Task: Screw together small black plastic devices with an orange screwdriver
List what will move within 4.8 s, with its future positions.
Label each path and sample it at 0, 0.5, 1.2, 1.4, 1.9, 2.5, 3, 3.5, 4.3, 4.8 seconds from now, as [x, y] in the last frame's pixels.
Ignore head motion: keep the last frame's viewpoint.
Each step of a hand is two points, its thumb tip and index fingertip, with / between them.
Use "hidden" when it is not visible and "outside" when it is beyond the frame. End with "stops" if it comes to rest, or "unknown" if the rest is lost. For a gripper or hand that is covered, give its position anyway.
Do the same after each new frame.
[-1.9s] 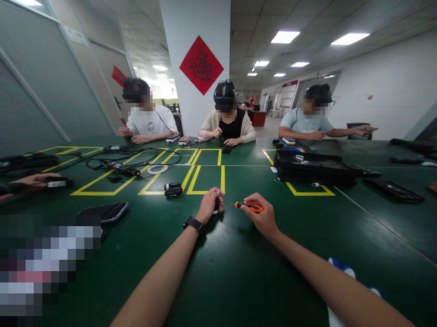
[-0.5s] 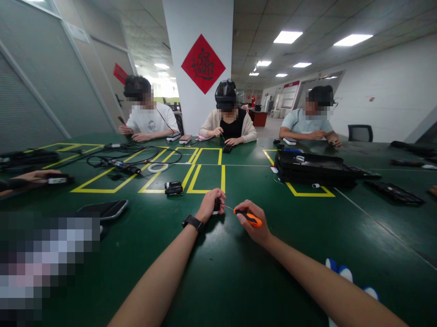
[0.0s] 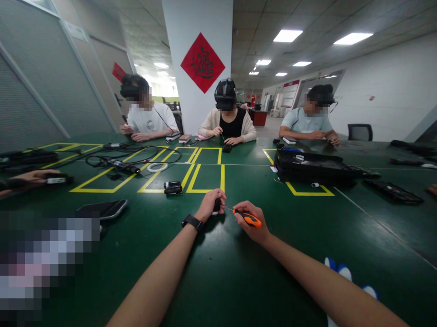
orange and black screwdriver: [242, 215] [243, 215] [243, 214] [242, 215] [239, 213] [241, 211] [242, 209] [242, 203] stops
right hand: [238, 215]/[236, 210] [238, 215]/[236, 210] [238, 215]/[236, 210] [238, 217]/[234, 212] [236, 217]/[235, 213] [242, 211]/[237, 207] [243, 207]/[239, 207] [245, 208]/[243, 204] [244, 206]/[241, 200] [243, 206]/[240, 204]

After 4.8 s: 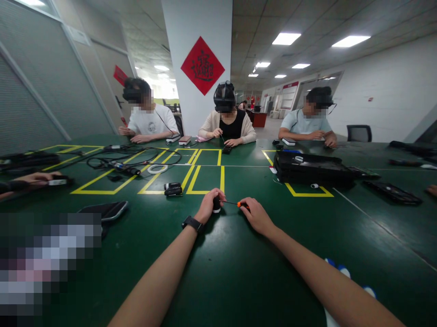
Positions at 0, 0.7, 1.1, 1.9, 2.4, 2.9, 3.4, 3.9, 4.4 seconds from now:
left hand: [218, 192]/[224, 197] [218, 191]/[224, 196] [223, 194]/[224, 197] [231, 202]/[226, 199] [229, 200]/[226, 198] [225, 199]/[224, 194] [203, 188]/[189, 176] [213, 197]/[207, 190] [213, 200]/[206, 189]

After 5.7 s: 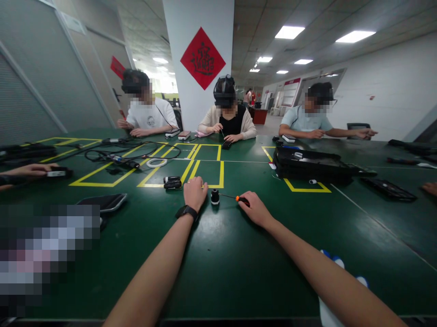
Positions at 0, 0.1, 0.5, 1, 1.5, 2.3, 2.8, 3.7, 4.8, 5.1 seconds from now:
left hand: [206, 185]/[204, 186] [202, 185]/[202, 191] [207, 181]/[206, 186] [228, 188]/[225, 190] [224, 186]/[225, 188] [221, 180]/[223, 188] [224, 183]/[225, 189] stops

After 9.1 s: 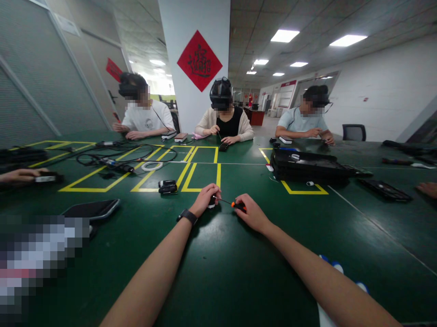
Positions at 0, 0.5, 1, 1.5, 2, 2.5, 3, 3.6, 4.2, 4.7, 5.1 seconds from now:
orange and black screwdriver: [235, 204] [235, 205] [234, 206] [236, 205] [234, 206] [234, 206] [235, 206] [235, 206] [239, 197] [243, 198] [244, 199]
right hand: [237, 209]/[236, 205] [235, 210]/[236, 204] [235, 209]/[235, 206] [237, 209]/[235, 209] [235, 211]/[235, 206] [235, 209]/[234, 206] [236, 208]/[236, 209] [235, 208]/[235, 208] [242, 200]/[243, 199] [248, 196]/[250, 191] [248, 196]/[252, 192]

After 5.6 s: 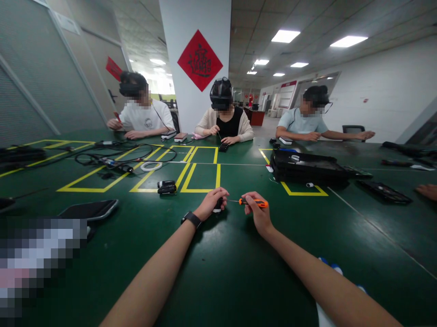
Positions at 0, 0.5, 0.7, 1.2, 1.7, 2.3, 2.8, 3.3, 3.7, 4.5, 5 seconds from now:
right hand: [248, 198]/[245, 199] [242, 205]/[240, 202] [241, 206]/[238, 206] [244, 202]/[245, 203] [245, 201]/[243, 201] [248, 199]/[246, 199] [244, 204]/[246, 201] [246, 201]/[246, 200] [248, 197]/[243, 197] [246, 202]/[244, 200] [244, 204]/[242, 203]

